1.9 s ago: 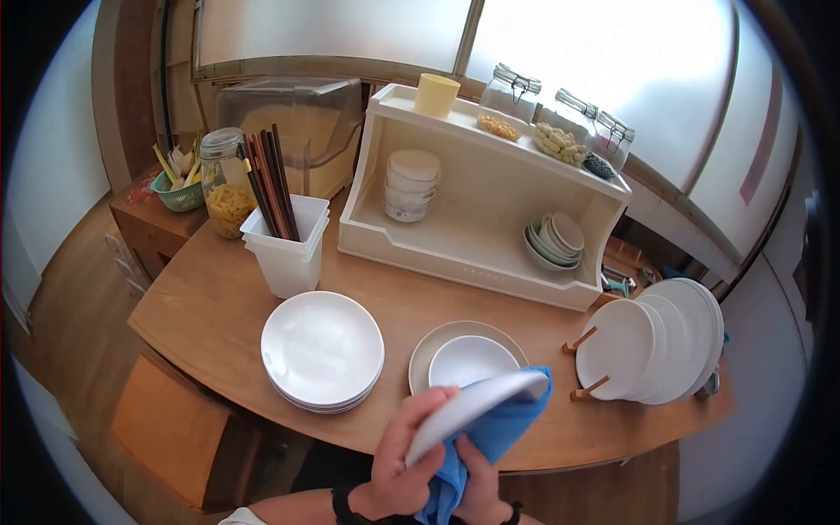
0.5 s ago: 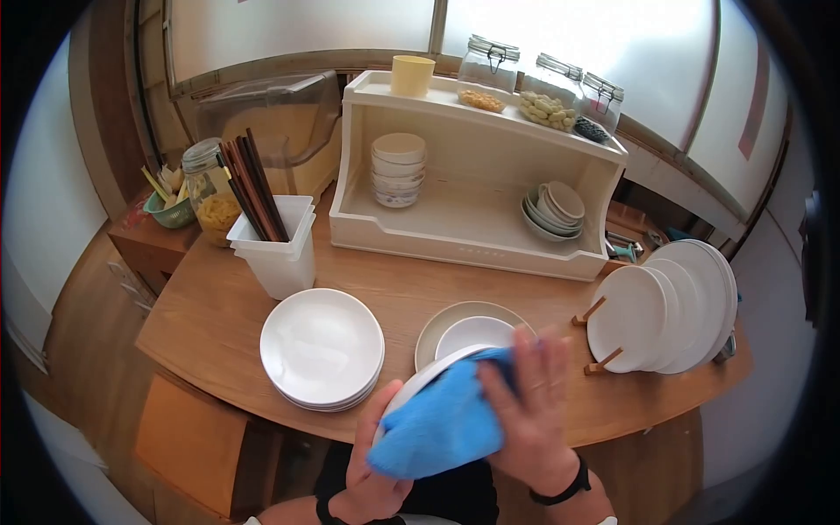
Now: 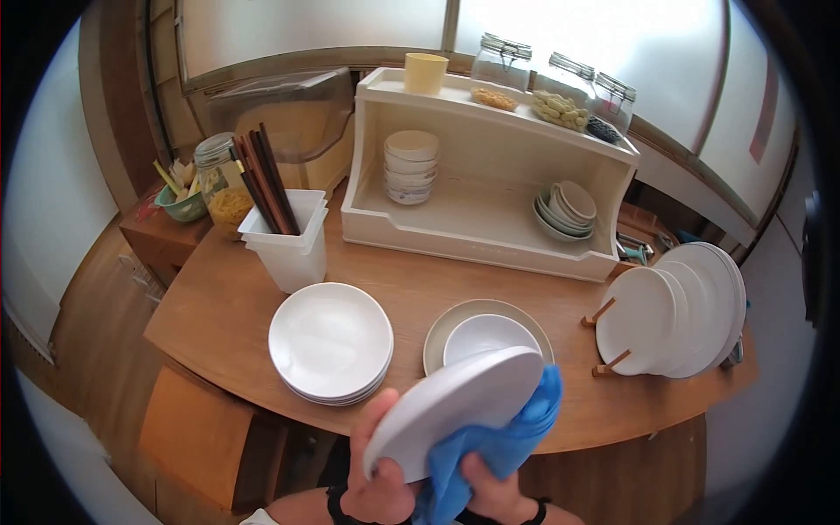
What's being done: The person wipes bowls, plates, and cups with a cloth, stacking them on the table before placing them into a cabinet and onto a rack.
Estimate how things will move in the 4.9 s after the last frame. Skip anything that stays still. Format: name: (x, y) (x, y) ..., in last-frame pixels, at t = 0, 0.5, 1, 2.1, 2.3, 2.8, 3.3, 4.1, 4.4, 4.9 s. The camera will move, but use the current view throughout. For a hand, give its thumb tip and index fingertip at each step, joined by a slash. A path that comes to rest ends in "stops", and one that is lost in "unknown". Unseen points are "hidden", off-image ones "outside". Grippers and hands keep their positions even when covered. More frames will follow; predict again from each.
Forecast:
blue cloth: (496, 444) (569, 415) (536, 428) (579, 411) (579, 413) (576, 416) (575, 423) (619, 412) (580, 417) (561, 438)
white shallow bowl: (453, 409) (492, 441) (361, 361) (324, 331) stops
white shallow bowl: (490, 341) (490, 341) (490, 341) (490, 341) (490, 341) (490, 341) (506, 364) (535, 399) (515, 455) (522, 474)
left hand: (395, 462)/(384, 387) (438, 487)/(444, 430) (296, 361)/(288, 313) (272, 322)/(277, 294) (269, 322)/(274, 298) (468, 446)/(465, 409) (499, 369)/(490, 328) (475, 384)/(503, 346) (475, 450)/(503, 421) (497, 499)/(531, 464)
right hand: (476, 453)/(480, 411) (529, 436)/(551, 406) (514, 470)/(523, 431) (573, 426)/(579, 406) (569, 428)/(577, 407) (560, 433)/(569, 413) (547, 447)/(572, 420) (624, 436)/(612, 412) (547, 450)/(572, 417) (536, 462)/(577, 404)

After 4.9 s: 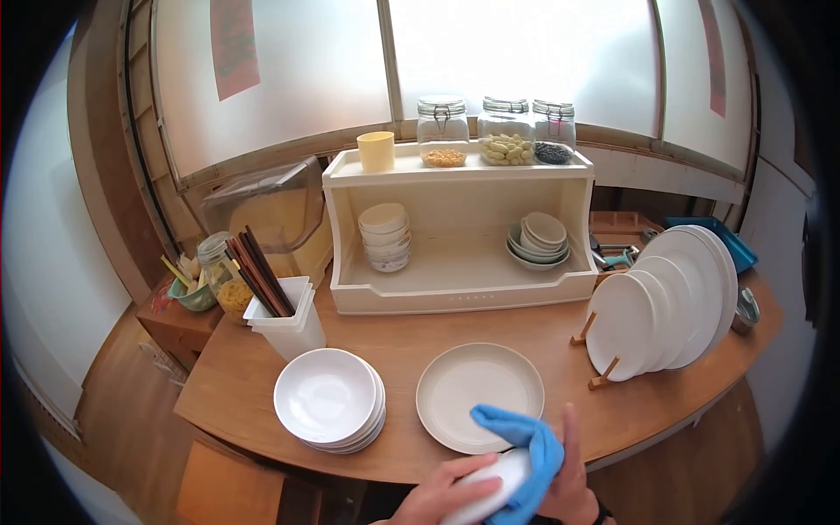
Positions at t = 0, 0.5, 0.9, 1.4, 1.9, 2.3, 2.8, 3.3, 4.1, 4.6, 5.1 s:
blue cloth: (535, 453) (544, 442) (521, 435) (535, 448) (537, 446) (543, 469) (546, 442) (536, 470) (528, 462) (542, 459) (553, 451)
white shallow bowl: (492, 488) (504, 486) (509, 474) (508, 484) (502, 477) (505, 464) (516, 469) (479, 467) (518, 480) (497, 460) (362, 442)
left hand: (472, 512)/(491, 477) (451, 520)/(464, 490) (453, 516)/(465, 467) (421, 519)/(451, 468) (426, 510)/(454, 458) (449, 517)/(462, 459) (447, 521)/(459, 471) (434, 512)/(432, 468) outside/(445, 494) (436, 522)/(437, 472) (306, 443)/(299, 416)
right hand: (514, 478)/(546, 421) (503, 482)/(503, 439) (513, 461)/(518, 436) (518, 473)/(509, 444) (507, 469)/(507, 441) (493, 475)/(495, 440) (506, 489)/(498, 455) (487, 483)/(482, 460) (488, 504)/(491, 463) (491, 484)/(486, 471) (513, 475)/(523, 461)

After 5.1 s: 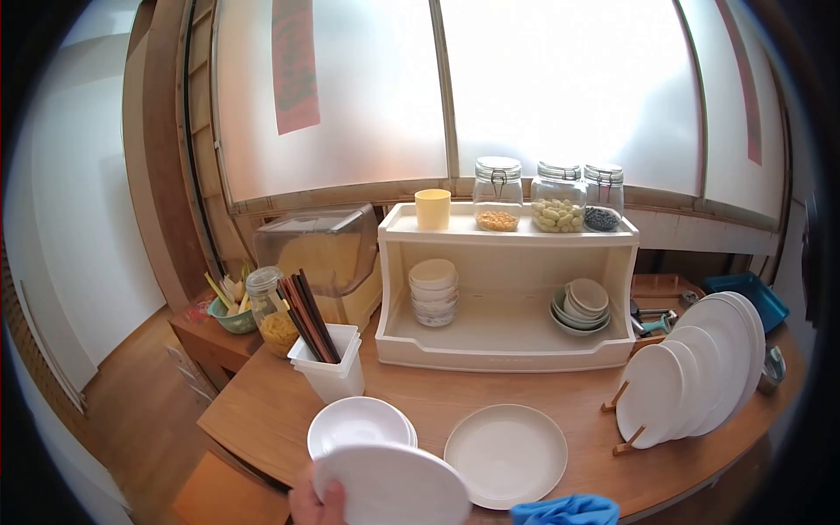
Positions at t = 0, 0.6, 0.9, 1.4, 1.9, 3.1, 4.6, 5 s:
blue cloth: (568, 512) (567, 507) (566, 514) (566, 517) (568, 518) (575, 488) (552, 434) (509, 486)
white shallow bowl: (391, 488) (330, 424) (337, 424) (352, 432) (365, 441) stops
large beige plate: (505, 455) (505, 455) (505, 455) (505, 455) (505, 455) (517, 441) (502, 453) (518, 500)
left hand: (338, 484)/(334, 458) (289, 421)/(292, 403) (297, 417)/(301, 401) (315, 418)/(319, 408) (319, 419)/(325, 419) (491, 454)/(492, 439) (460, 459)/(472, 438) (479, 505)/(502, 468)
right hand: outside/(539, 519) (560, 512)/(561, 503) outside/(547, 517) (566, 517)/(559, 508) (569, 514)/(561, 509) (611, 473)/(591, 463) (558, 461)/(555, 416) (534, 480)/(520, 445)

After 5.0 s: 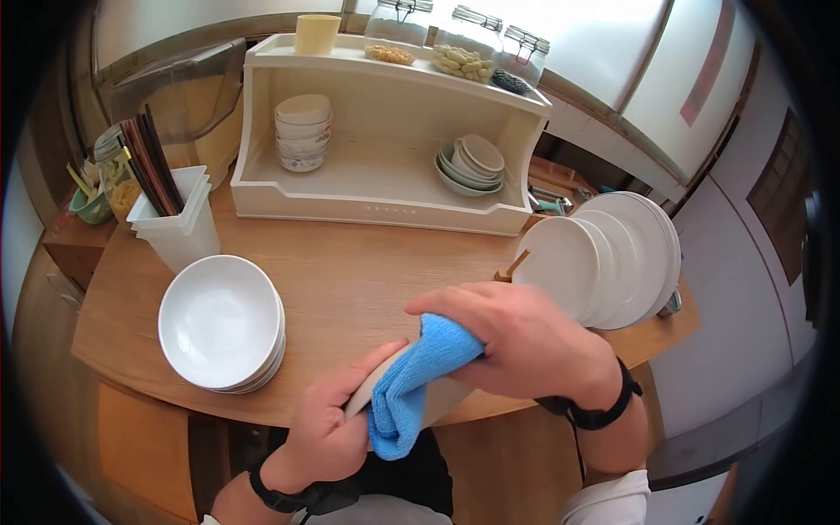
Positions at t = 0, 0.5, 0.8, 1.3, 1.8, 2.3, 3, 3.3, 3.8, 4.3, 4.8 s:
blue cloth: (417, 374) (448, 391) (511, 374) (513, 418) (499, 418) (461, 417) (530, 440) (446, 450) (526, 394) (450, 372) (363, 419)
large beige plate: (427, 390) (404, 362) (416, 375) (448, 393) (427, 395) (405, 367) (405, 420) (411, 376) (395, 367) (403, 388) (396, 360)
left hand: (380, 402)/(401, 345) (335, 419)/(310, 347) (354, 416)/(364, 345) (368, 457)/(368, 379) (342, 445)/(342, 380) (329, 441)/(317, 382) (320, 455)/(312, 391) (306, 407)/(330, 365) (338, 409)/(335, 364) (366, 457)/(336, 395) (339, 435)/(324, 370)
right hand: (450, 364)/(426, 313) (470, 369)/(450, 346) (520, 352)/(505, 324) (507, 388)/(496, 366) (487, 407)/(482, 383) (456, 417)/(460, 386) (500, 416)/(506, 391) (443, 455)/(439, 427) (555, 401)/(566, 348) (376, 445)/(390, 398) (359, 459)/(339, 422)

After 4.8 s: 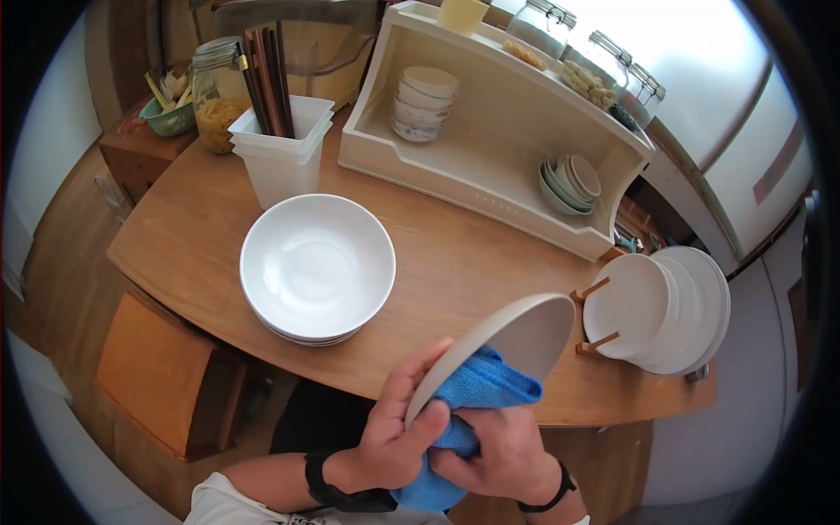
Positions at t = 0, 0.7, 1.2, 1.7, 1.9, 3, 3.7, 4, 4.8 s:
blue cloth: (466, 400) (516, 328) (619, 355) (579, 323) (564, 360) (598, 355) (608, 357) (563, 402) (559, 334)
large beige plate: (505, 348) (466, 365) (460, 343) (459, 377) (461, 382) (474, 387) (484, 413) (451, 329) (461, 323)
left hand: (450, 413)/(446, 342) (423, 404)/(416, 328) (371, 335)/(406, 305) (392, 405)/(407, 344) (396, 435)/(411, 369) (409, 459)/(394, 365) (388, 442)/(401, 356) (390, 365)/(401, 334) (439, 344)/(424, 342)
right hand: (444, 441)/(446, 399) (525, 337)/(539, 302) (634, 379)/(656, 333) (579, 358)/(589, 301) (566, 385)/(564, 347) (599, 376)/(596, 335) (588, 399)/(595, 355) (564, 417)/(568, 380) (564, 352)/(586, 316)

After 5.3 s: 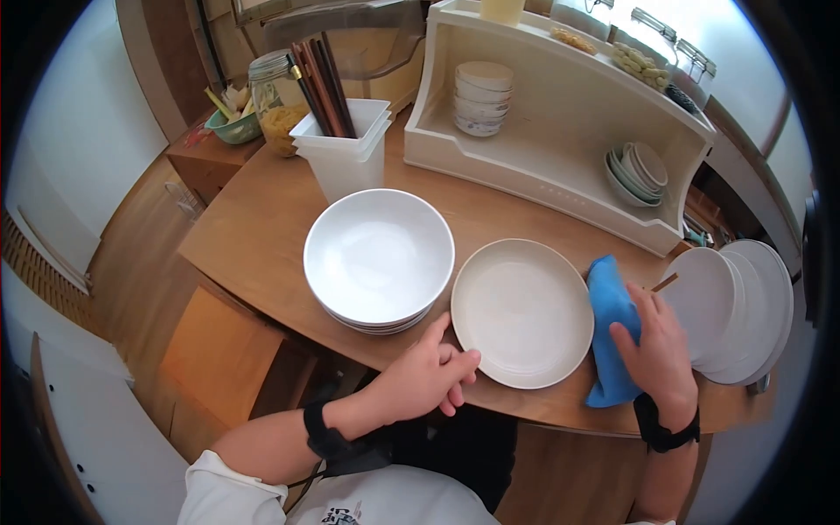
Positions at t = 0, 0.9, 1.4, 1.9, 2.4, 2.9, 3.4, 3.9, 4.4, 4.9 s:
blue cloth: (612, 328) (638, 313) stops
white shallow bowl: (378, 256) (384, 258) (374, 265) (487, 263) (549, 292) (542, 300) (547, 296) (541, 292) stops
stack of white plates: (378, 282) (399, 292) (392, 294) (501, 302) (555, 323) (547, 324) (543, 322) (535, 315) stops
left hand: (474, 355)/(458, 331) (286, 250)/(337, 268) (296, 246)/(340, 253) (416, 205)/(465, 215) (506, 237)/(531, 253) (507, 239)/(532, 261) (499, 232)/(525, 246) (454, 230)/(474, 224) (477, 245)/(500, 265) (488, 248)/(487, 258)
right hand: (621, 331)/(634, 286) (407, 210)/(415, 227) (396, 235)/(405, 237) (525, 241)/(514, 244) (588, 273)/(573, 277) (588, 281)/(577, 281) (584, 265)/(580, 300) (603, 264)/(592, 281) (600, 288)/(582, 307) (610, 282)/(580, 302)

